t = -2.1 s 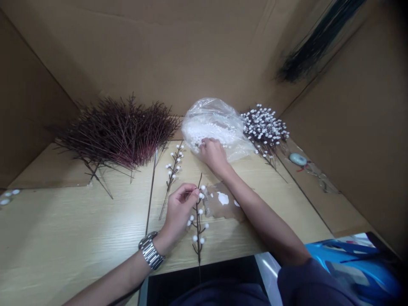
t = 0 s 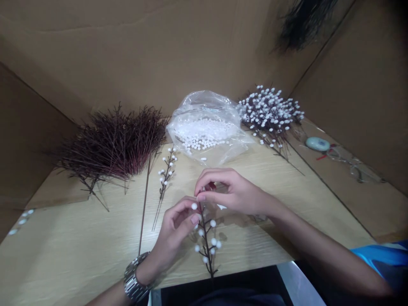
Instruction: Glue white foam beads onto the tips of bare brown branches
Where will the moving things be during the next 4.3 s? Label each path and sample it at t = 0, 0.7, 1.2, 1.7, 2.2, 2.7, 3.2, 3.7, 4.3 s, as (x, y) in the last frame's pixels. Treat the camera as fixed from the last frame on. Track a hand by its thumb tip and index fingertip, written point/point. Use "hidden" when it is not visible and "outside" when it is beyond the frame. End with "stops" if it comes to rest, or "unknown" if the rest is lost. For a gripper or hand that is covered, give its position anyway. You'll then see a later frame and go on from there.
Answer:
brown branch with white beads: (206, 241) (199, 235) (196, 233) (196, 233) (195, 233) (196, 232) (178, 228) (50, 226) (108, 219)
white foam bead: hidden (202, 188) (197, 195) (195, 199) (194, 200) (193, 199) (169, 187) hidden hidden
left hand: (198, 213)/(202, 206) (195, 205)/(196, 210) (193, 204)/(192, 208) (193, 204)/(192, 206) (194, 203)/(195, 207) (195, 202)/(195, 206) (170, 188)/(172, 195) (55, 233)/(42, 227) (120, 213)/(122, 215)
right hand: (196, 198)/(194, 199) (202, 190)/(198, 182) (198, 198)/(194, 194) (198, 202)/(190, 197) (198, 203)/(189, 199) (197, 203)/(186, 197) (207, 203)/(200, 196) outside/(255, 303) (264, 282)/(254, 281)

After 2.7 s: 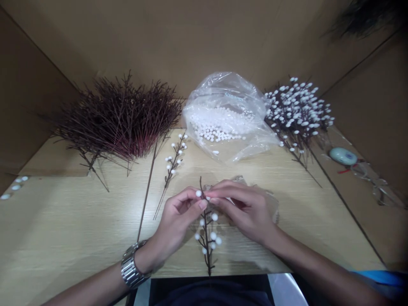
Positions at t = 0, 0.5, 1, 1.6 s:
brown branch with white beads: (207, 234) (191, 231) (34, 210) (108, 205)
white foam bead: (208, 198) (185, 181) hidden hidden
left hand: (207, 200)/(207, 204) (187, 183)/(187, 190) (41, 220)/(22, 212) (123, 201)/(124, 202)
right hand: (211, 202)/(202, 195) (227, 206)/(221, 197) outside outside/(271, 302)

